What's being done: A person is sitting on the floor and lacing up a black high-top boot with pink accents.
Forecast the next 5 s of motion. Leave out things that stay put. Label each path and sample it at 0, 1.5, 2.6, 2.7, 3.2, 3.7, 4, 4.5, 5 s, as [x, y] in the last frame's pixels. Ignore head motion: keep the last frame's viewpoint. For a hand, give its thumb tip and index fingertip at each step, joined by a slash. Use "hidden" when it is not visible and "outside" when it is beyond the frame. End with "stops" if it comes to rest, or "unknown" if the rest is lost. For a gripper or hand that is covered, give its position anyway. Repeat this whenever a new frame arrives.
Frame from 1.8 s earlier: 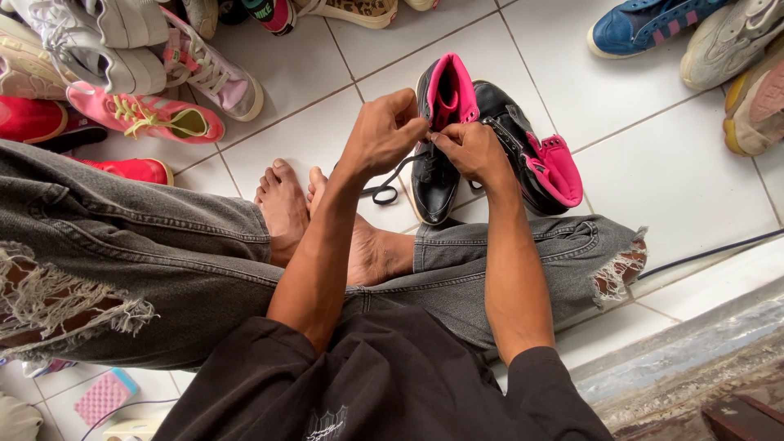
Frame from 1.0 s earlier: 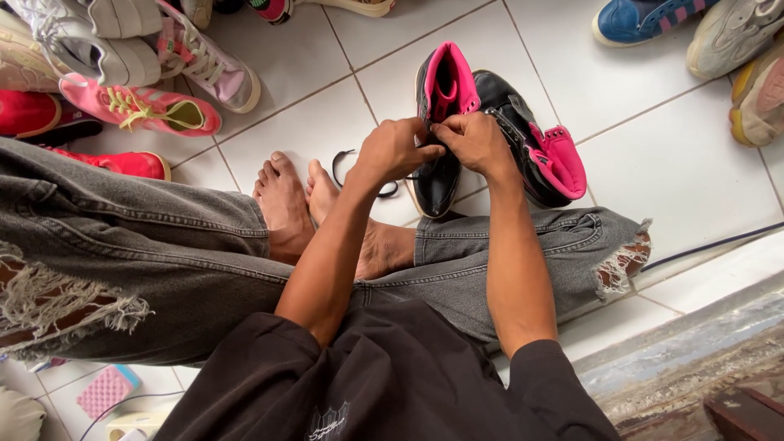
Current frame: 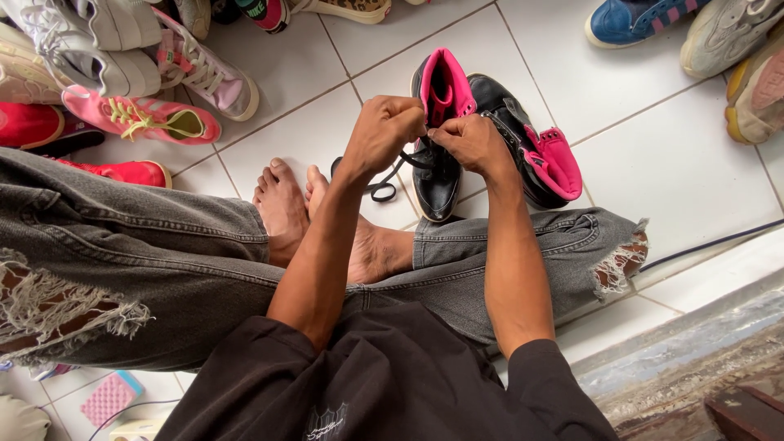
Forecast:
black shoelace: [390, 179] [388, 184] [385, 191] stops
left hand: [421, 122]/[416, 140] [430, 131]/[408, 139] [421, 129]/[408, 141] [419, 129]/[407, 139] [425, 134]/[415, 145] stops
right hand: [433, 136]/[434, 144] [436, 139]/[436, 137] [435, 113]/[439, 108] [438, 114]/[441, 107] [437, 117]/[443, 110] [442, 145]/[446, 137] [438, 144]/[440, 138] [441, 152]/[446, 154] [437, 144]/[434, 137]

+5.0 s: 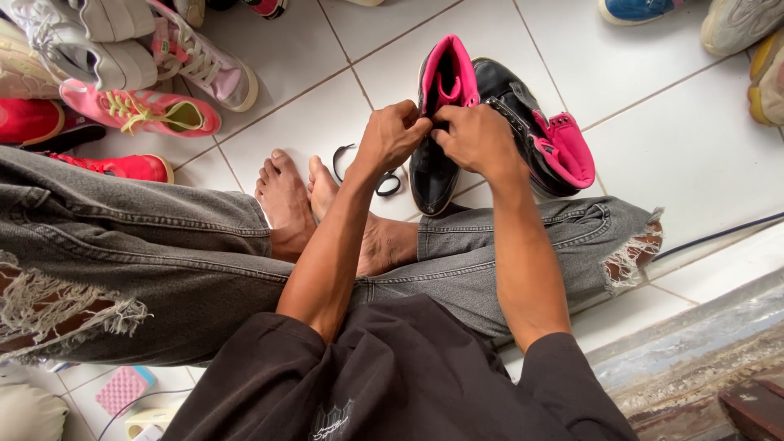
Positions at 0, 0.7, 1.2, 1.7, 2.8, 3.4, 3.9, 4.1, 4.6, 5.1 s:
black shoelace: [388, 183] [390, 182] [389, 183] [388, 184] [465, 156] [390, 183] [458, 160] [467, 152] [462, 172] [449, 124]
left hand: [429, 124]/[414, 131] [427, 123]/[419, 133] [431, 125]/[422, 136] [429, 123]/[421, 134] [426, 123]/[420, 137] [427, 127]/[421, 136] [431, 132]/[423, 137] [426, 124]/[418, 134] [427, 151]/[416, 164] [447, 102]/[446, 131]
right hand: [439, 132]/[436, 125] [442, 137]/[448, 117] [441, 146]/[453, 151] [456, 145]/[452, 122] [474, 145]/[475, 140] [438, 155]/[448, 148] [451, 158]/[472, 164] [469, 161]/[490, 171] [450, 145]/[451, 139] [447, 124]/[440, 131]

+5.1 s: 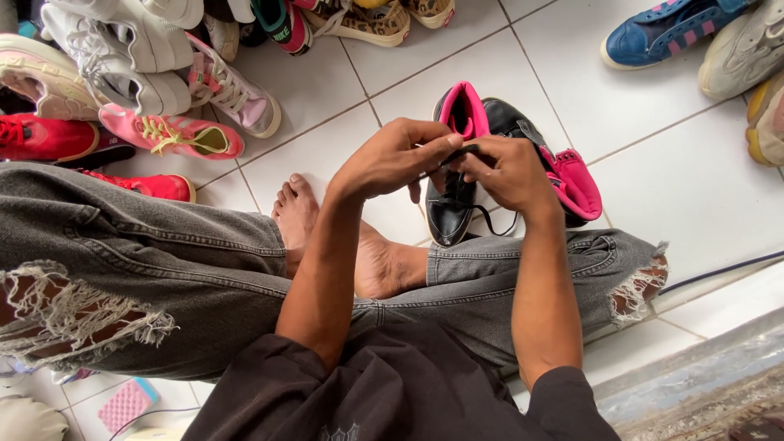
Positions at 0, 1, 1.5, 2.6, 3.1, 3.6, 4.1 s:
black shoelace: [463, 159] [506, 191] [489, 173] [485, 185] [484, 184] [482, 184] [445, 186]
left hand: [463, 140]/[461, 166] [446, 183]/[450, 172] [452, 172]/[446, 180] [460, 154]/[465, 152] [465, 156]/[473, 154] [471, 157]/[473, 153] [434, 159]/[433, 163]
right hand: [461, 158]/[454, 164] [514, 147]/[509, 144] [513, 149]/[506, 142] [473, 150]/[477, 143] [478, 151]/[477, 153] [477, 149]/[476, 149] [451, 157]/[457, 132]

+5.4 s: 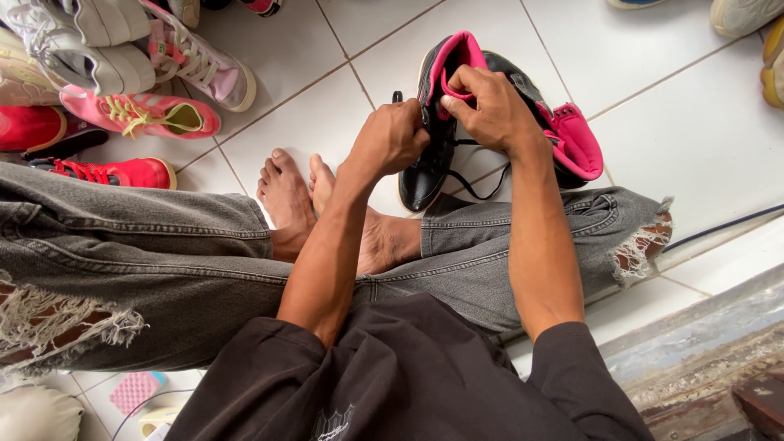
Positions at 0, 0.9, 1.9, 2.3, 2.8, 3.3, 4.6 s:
left hand: [418, 131]/[408, 131] [424, 131]/[424, 133] [417, 141]/[420, 136] [428, 139]/[428, 140] [436, 136]/[445, 136] [461, 127]/[462, 124] [412, 147]/[416, 135]
right hand: [446, 100]/[460, 104] [452, 98]/[465, 102] [445, 96]/[458, 102] [450, 93]/[461, 100] [448, 94]/[459, 101] [437, 98]/[459, 105] [438, 157]/[456, 155]

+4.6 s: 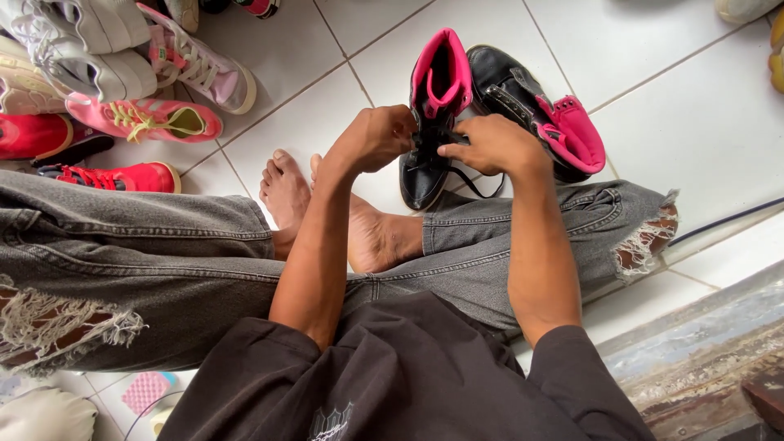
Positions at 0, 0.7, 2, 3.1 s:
black shoelace: [458, 165] [463, 161] [481, 173] [483, 148]
left hand: [410, 145]/[415, 133] [431, 109]/[403, 107] [426, 108]/[406, 102] [462, 126]/[473, 124]
right hand: [436, 155]/[455, 152] [462, 145]/[449, 156] [462, 142]/[477, 135] [477, 116]/[466, 130]

